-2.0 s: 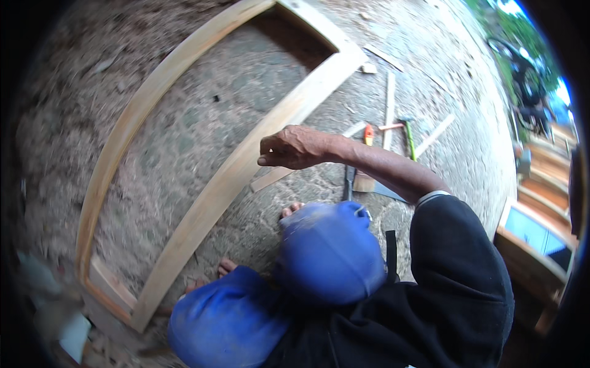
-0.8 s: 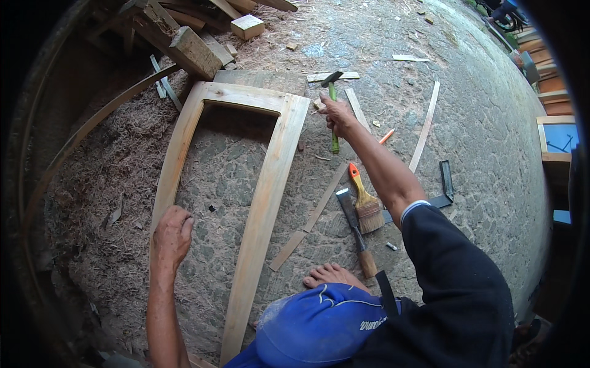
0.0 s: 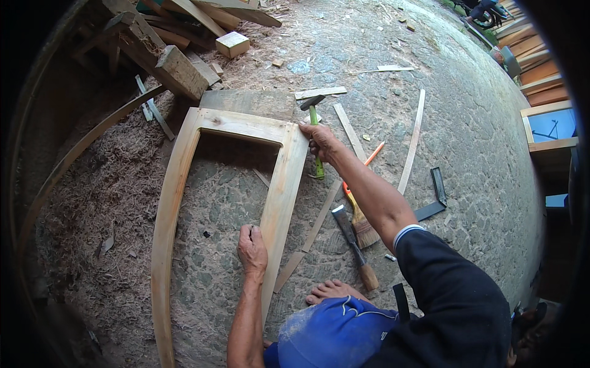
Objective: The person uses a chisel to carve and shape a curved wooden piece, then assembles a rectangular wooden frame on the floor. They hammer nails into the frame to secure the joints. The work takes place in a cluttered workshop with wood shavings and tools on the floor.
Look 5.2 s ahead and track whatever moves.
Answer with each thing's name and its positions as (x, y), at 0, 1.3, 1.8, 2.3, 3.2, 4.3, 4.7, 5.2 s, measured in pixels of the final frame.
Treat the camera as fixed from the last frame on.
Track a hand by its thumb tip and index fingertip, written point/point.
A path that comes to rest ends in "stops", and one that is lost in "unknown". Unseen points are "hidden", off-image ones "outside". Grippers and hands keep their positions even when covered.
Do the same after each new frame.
green-handled hammer: (315, 133) (334, 168) (313, 168) (330, 138) (309, 115) (310, 134) (319, 174) (306, 176)
left hand: (255, 228)/(255, 230) (275, 128)/(278, 128) (288, 128)/(285, 127) (288, 127)/(286, 125) (290, 130)/(288, 130) (290, 135)/(289, 132) (293, 127)/(290, 126) (210, 177)/(207, 167)
right hand: (299, 124)/(307, 131) (320, 165)/(322, 166) (306, 162)/(313, 162) (329, 149)/(331, 126) (326, 145)/(310, 113) (319, 155)/(314, 128) (313, 170)/(316, 165) (300, 174)/(304, 170)

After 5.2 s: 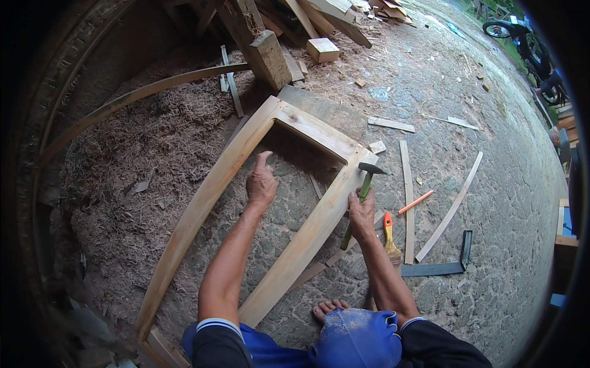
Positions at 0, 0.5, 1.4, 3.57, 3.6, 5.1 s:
green-handled hammer: (360, 198) (348, 182) (345, 177) (264, 88) (267, 95) hidden
left hand: (268, 165)/(268, 155) (230, 147)/(229, 139) (260, 96)/(263, 98) (266, 104)/(264, 101) (266, 104)/(265, 101) (191, 337)/(190, 334)
right hand: (351, 193)/(356, 191) (340, 182)/(344, 181) (338, 185)/(342, 177) (288, 112)/(274, 89) (289, 114)/(277, 92) (305, 108)/(303, 96)

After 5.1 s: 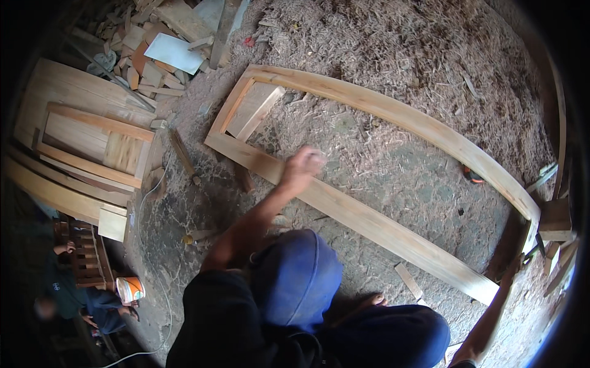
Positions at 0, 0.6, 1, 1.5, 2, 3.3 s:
green-handled hammer: hidden (435, 209) (433, 212) (393, 158) (321, 167) (208, 122)
left hand: (317, 158)/(320, 155) (210, 145)/(210, 145) (209, 140)/(213, 138) (210, 126)/(213, 125) (209, 130)/(212, 130) (216, 133)/(216, 132)
right hand: (521, 251)/(529, 248) (432, 218)/(433, 221) (428, 223)/(431, 225) (395, 171)/(401, 169) (326, 178)/(332, 177) (226, 139)/(214, 120)

